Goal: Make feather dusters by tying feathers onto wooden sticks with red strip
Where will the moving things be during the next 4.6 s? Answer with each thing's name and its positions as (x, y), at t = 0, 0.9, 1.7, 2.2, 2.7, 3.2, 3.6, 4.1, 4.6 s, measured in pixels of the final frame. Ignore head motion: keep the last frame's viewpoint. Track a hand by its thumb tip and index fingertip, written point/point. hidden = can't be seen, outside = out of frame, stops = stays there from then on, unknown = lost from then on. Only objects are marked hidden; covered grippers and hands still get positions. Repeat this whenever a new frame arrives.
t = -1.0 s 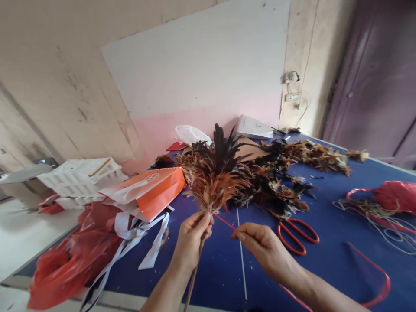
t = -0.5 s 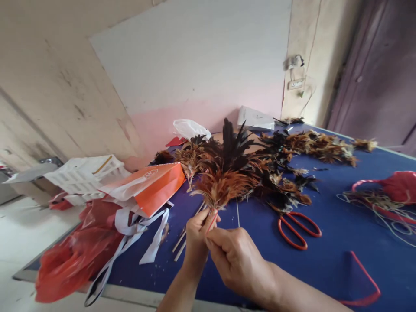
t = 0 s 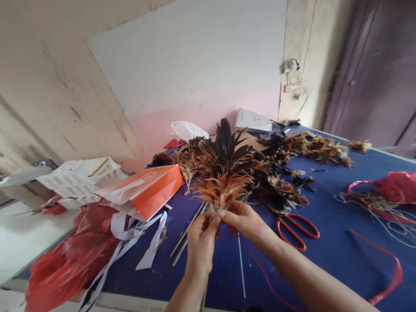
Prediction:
feather duster on wooden stick: (218, 194) (218, 194) (224, 201) (222, 197) (217, 191) (215, 186) (215, 186) (217, 188) (218, 189)
red plastic tying strip: (260, 269) (257, 267) (264, 269) (266, 270) (264, 259) (251, 206) (250, 201) (252, 206) (252, 216)
golden-brown feather tuft: hidden hidden hidden hidden hidden hidden (264, 168) (259, 159) (257, 180)
left hand: (219, 215)/(220, 218) (220, 216)/(219, 218) (218, 220)/(235, 231) (223, 224)/(230, 228) (219, 214)/(221, 223) (213, 204)/(213, 204) (214, 207)/(214, 206) (217, 206)/(219, 207) (219, 206)/(220, 207)
right hand: (219, 211)/(219, 213) (220, 210)/(225, 216) (231, 219)/(233, 228) (228, 216)/(230, 222) (226, 210)/(226, 204) (275, 174)/(275, 176) (263, 175)/(267, 178) (263, 168)/(267, 172) (252, 189)/(258, 188)

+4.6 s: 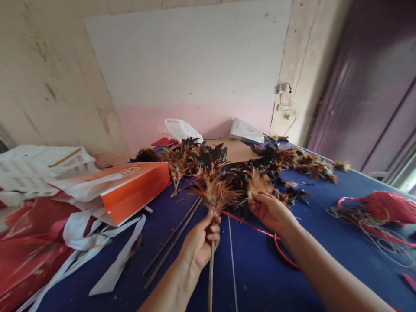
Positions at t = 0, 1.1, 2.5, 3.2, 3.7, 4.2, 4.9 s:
feather duster on wooden stick: (213, 192) (221, 198) (224, 195) (239, 205) (266, 310) (231, 222) (203, 187)
red plastic tying strip: (250, 225) (315, 252) (330, 263) (323, 283) (227, 277) (218, 265) (234, 211)
golden-brown feather tuft: (257, 185) (231, 200) (230, 199) hidden hidden hidden hidden
left hand: (213, 212)/(215, 213) (222, 216)/(225, 219) (230, 218)/(227, 229) (214, 235)/(221, 241) outside/(226, 302) (204, 269)/(204, 288) (208, 206)/(209, 207)
right hand: (252, 195)/(258, 194) (228, 209)/(228, 213) (229, 211)/(228, 211) (224, 247)/(226, 264) (232, 265)/(232, 266) (233, 275)/(225, 282) (252, 211)/(257, 229)

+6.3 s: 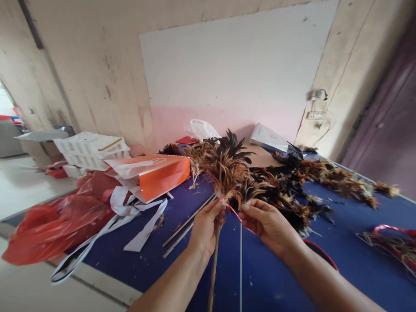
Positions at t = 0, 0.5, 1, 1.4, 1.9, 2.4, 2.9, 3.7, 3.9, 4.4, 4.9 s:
feather duster on wooden stick: (225, 181) (230, 183) (234, 184) (235, 185) (234, 184) (237, 185) (235, 183) (272, 264) outside (236, 189) (253, 195)
red plastic tying strip: (237, 215) (289, 246) (289, 245) (288, 246) (291, 244) (294, 245) (293, 246) (243, 234) (238, 259) (288, 298) (303, 292)
brown and black feather tuft: (250, 190) (240, 188) (242, 192) (240, 193) (237, 191) (239, 192) (236, 191) hidden hidden hidden hidden
left hand: (223, 203)/(223, 200) (229, 206)/(229, 206) (226, 204)/(228, 217) (232, 209)/(231, 209) (232, 207)/(232, 214) (238, 212)/(240, 212) (231, 207)/(232, 207) (224, 259)/(242, 246) (218, 309)/(254, 289) (223, 217)/(223, 228) (243, 215)/(241, 225)
right hand: (244, 207)/(249, 207) (225, 209)/(234, 214) (225, 213)/(237, 220) (226, 219)/(231, 224) (232, 207)/(237, 217) (234, 204)/(236, 213) (234, 214)/(233, 224) (246, 218)/(247, 220) (241, 249)/(241, 248) (252, 231)/(245, 240) (268, 233)/(258, 240)

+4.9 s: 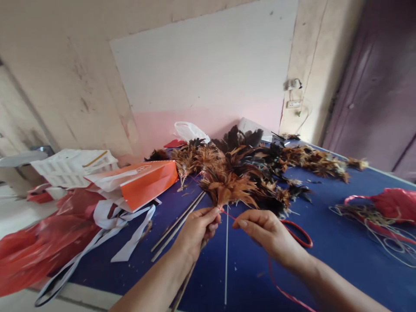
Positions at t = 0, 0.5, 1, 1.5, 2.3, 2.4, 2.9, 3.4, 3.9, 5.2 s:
feather duster on wooden stick: (229, 189) (199, 181) (205, 183) (208, 185) (211, 185) (211, 186) (212, 186) (220, 189) stops
red plastic tying strip: (269, 267) (255, 239) (262, 239) (258, 245) (252, 249) (251, 250) (249, 249) (253, 266) (244, 264) (236, 256)
black feather tuft: hidden (272, 205) (272, 205) (267, 197) (250, 213) (248, 216) (247, 192) (220, 195) (217, 203) (226, 206)
left hand: (221, 208)/(220, 218) (200, 206)/(199, 202) (203, 208)/(203, 204) (205, 210)/(206, 206) (207, 212)/(207, 208) (207, 212)/(207, 209) (207, 211)/(209, 208) (214, 215)/(216, 214) (215, 217)/(214, 216) (222, 215)/(222, 221)
right hand: (239, 221)/(234, 229) (277, 182)/(276, 185) (275, 193)/(280, 199) (270, 191)/(271, 196) (258, 200)/(257, 201) (255, 217)/(255, 214) (254, 206)/(255, 208) (224, 213)/(224, 215) (219, 213)/(223, 220) (221, 210)/(220, 209)

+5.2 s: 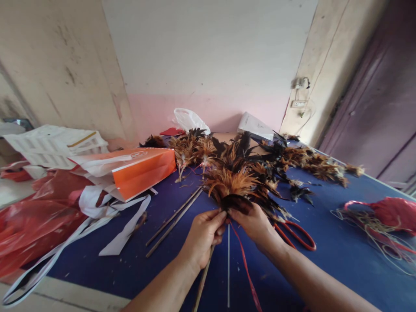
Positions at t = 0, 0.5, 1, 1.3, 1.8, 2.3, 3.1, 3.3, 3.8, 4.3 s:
feather duster on wooden stick: (230, 185) (217, 181) (242, 199) (283, 300) (215, 201) (226, 192) (237, 193) (236, 193) (254, 245) (215, 191)
red plastic tying strip: (244, 258) (261, 265) (237, 219) (231, 246) outside outside (285, 303) (282, 296) (229, 222) (286, 277)
black feather tuft: (234, 204) (221, 197) (237, 232) (225, 236) (196, 247) (220, 215) (222, 213) (222, 211) (234, 272) (173, 207)
left hand: (230, 213)/(229, 219) (219, 204)/(217, 215) (224, 233)/(231, 240) (213, 301)/(232, 299) (179, 244)/(189, 249) (219, 224)/(216, 235) (232, 227)/(227, 232) (227, 223)/(225, 234) (208, 246)/(226, 241) (191, 239)/(194, 248)
right hand: (228, 208)/(225, 206) (228, 222)/(225, 232) (249, 209)/(252, 215) (228, 233)/(230, 235) (226, 263)/(223, 276) (232, 237)/(227, 245) (255, 222)/(248, 225) (246, 226)/(238, 231) (234, 211)/(235, 215) (243, 236)/(244, 241)

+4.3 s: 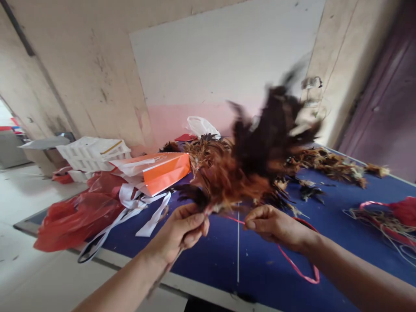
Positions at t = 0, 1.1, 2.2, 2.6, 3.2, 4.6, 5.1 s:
feather duster on wooden stick: (224, 184) (222, 177) (221, 177) (227, 177) (230, 177) (225, 179) (259, 187)
red plastic tying strip: (283, 251) (266, 219) (254, 236) (260, 242) (262, 243) (269, 250) (280, 269)
black feather tuft: (192, 194) (209, 188) (207, 190) (211, 191) (213, 192) (208, 187) (236, 189)
light brown feather tuft: hidden (263, 203) (252, 189) (248, 184) (233, 181) hidden hidden
left hand: (206, 217)/(209, 226) (216, 196)/(218, 194) (216, 198)/(219, 194) (221, 200)/(223, 201) (226, 199)/(225, 205) (224, 198)/(221, 208) (233, 211)/(239, 219)
right hand: (248, 219)/(249, 226) (316, 209)/(315, 211) (260, 195)/(258, 197) (247, 186)/(251, 192) (228, 192)/(228, 195) (228, 208)/(228, 218) (239, 208)/(245, 222)

